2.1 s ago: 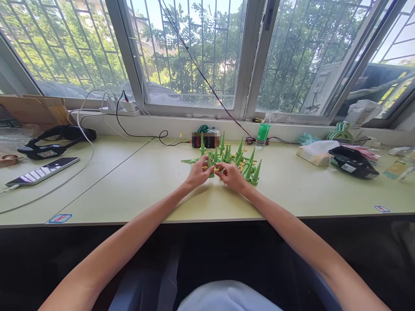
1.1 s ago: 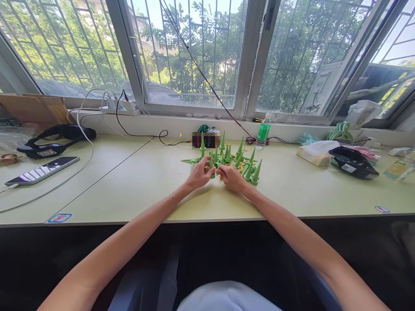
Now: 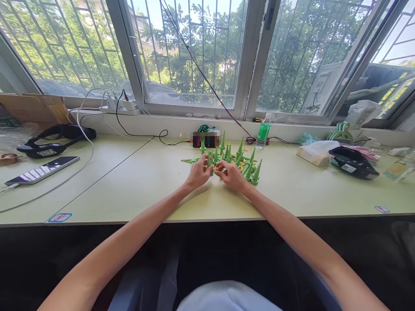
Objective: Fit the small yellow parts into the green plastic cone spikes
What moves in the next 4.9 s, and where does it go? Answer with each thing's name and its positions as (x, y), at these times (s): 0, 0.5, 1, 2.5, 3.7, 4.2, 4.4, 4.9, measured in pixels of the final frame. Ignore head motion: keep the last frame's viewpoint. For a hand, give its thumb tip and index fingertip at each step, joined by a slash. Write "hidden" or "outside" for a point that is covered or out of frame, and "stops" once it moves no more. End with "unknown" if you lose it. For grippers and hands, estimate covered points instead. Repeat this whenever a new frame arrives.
right hand: (215, 172)/(215, 169) (215, 173)/(216, 171) (217, 170)/(222, 177) (216, 172)/(215, 172) (215, 173)/(213, 168) (216, 172)/(213, 170) (215, 171)/(215, 172) (217, 167)/(222, 176)

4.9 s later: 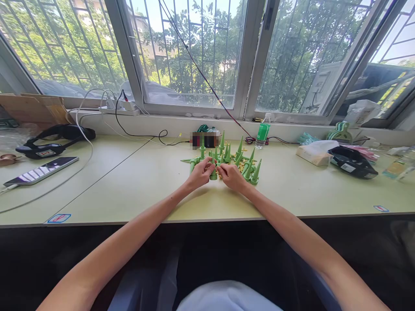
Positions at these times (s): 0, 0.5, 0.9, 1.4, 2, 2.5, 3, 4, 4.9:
right hand: (217, 167)/(222, 176) (215, 170)/(214, 168) (215, 172)/(211, 170) (215, 171)/(213, 173) (217, 169)/(220, 176) (215, 170)/(215, 170) (215, 172)/(213, 170) (217, 168)/(220, 174) (215, 171)/(212, 170)

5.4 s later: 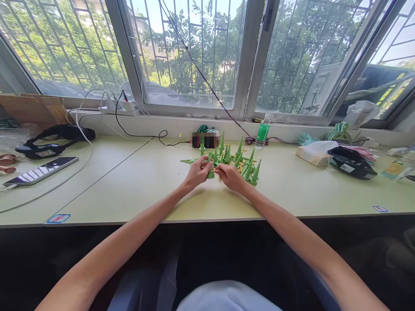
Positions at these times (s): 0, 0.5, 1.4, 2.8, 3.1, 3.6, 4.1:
left hand: (215, 162)/(213, 163) (216, 164)/(214, 162) (219, 165)/(217, 164) (220, 168)/(215, 169) (221, 173)/(219, 171) (217, 165)/(215, 164) (217, 164)/(214, 163)
right hand: (215, 171)/(216, 175) (217, 168)/(221, 176) (219, 162)/(223, 173) (218, 164)/(226, 176) (219, 163)/(230, 176) (216, 166)/(216, 165) (216, 166)/(218, 170)

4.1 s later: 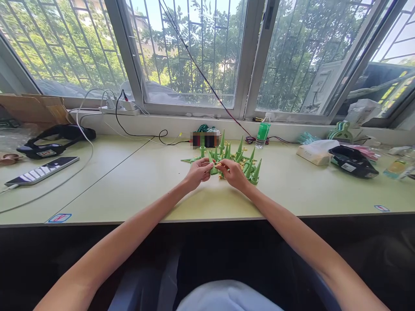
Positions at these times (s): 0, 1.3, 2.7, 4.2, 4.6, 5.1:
left hand: (217, 163)/(214, 163) (219, 166)/(216, 164) (220, 165)/(216, 166) (217, 161)/(216, 167) (219, 163)/(215, 172) (216, 161)/(214, 172)
right hand: (217, 165)/(219, 170) (218, 160)/(223, 172) (217, 163)/(220, 169) (213, 172)/(219, 176) (212, 174)/(216, 176) (215, 172)/(219, 178)

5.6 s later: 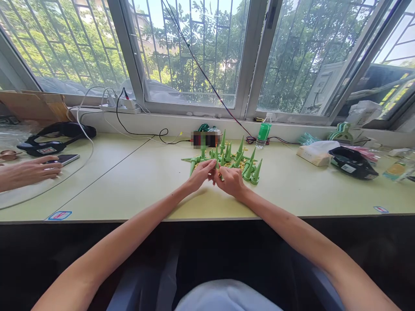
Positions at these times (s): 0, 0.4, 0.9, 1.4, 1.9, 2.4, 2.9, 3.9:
left hand: (217, 160)/(217, 170) (218, 161)/(218, 170) (216, 159)/(216, 169) (217, 160)/(216, 170) (219, 166)/(216, 172) (219, 165)/(217, 172) (217, 161)/(214, 169) (216, 171)/(215, 166)
right hand: (216, 170)/(220, 178) (217, 171)/(220, 179) (213, 171)/(220, 177) (211, 174)/(219, 179) (211, 175)/(218, 181) (211, 175)/(218, 181) (210, 175)/(217, 178) (223, 176)/(220, 173)

